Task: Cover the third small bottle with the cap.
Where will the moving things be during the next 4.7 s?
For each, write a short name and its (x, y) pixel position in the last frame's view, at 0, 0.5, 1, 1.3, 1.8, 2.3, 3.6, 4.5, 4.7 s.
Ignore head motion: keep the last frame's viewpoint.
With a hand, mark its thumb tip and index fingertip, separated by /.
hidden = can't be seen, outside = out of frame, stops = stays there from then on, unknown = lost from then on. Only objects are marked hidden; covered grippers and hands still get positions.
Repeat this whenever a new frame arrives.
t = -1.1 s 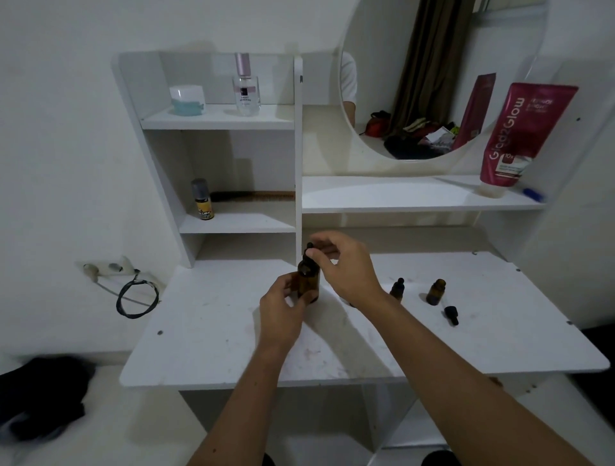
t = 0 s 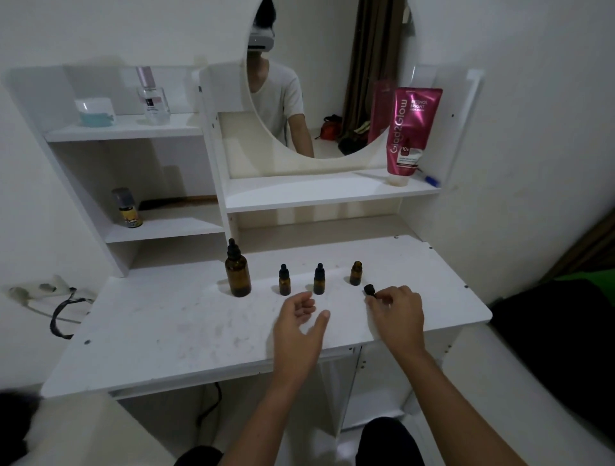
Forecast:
small black dropper cap: (370, 290) (403, 294) (392, 259) (376, 258) (362, 266) stops
left hand: (328, 312)/(312, 293) (366, 285)/(347, 267) (360, 280)/(358, 270) stops
right hand: (369, 298)/(376, 300) (410, 299)/(411, 293) (401, 264)/(399, 253) (385, 260)/(381, 249) (372, 264)/(361, 256) (376, 270)/(369, 256) (375, 270)/(372, 258) (367, 275)/(368, 266) (366, 276)/(367, 265)

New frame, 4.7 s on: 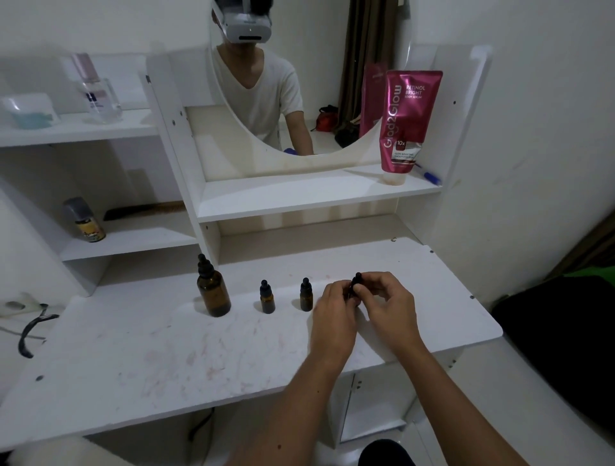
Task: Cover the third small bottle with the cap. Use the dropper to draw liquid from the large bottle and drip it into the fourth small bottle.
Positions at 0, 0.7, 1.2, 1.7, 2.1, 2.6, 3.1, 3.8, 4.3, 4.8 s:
left hand: (353, 294)/(353, 281) (235, 324)/(225, 314) (215, 305)/(209, 285) (217, 305)/(208, 287) (218, 305)/(210, 290) (216, 309)/(207, 290) stops
right hand: (358, 289)/(360, 277) (290, 298)/(296, 284) (205, 269)/(200, 246) (206, 269)/(197, 246) (204, 268)/(199, 251) (208, 271)/(203, 257) (203, 271)/(204, 254) (203, 273)/(199, 255) (206, 272)/(205, 262) (202, 275)/(205, 265)

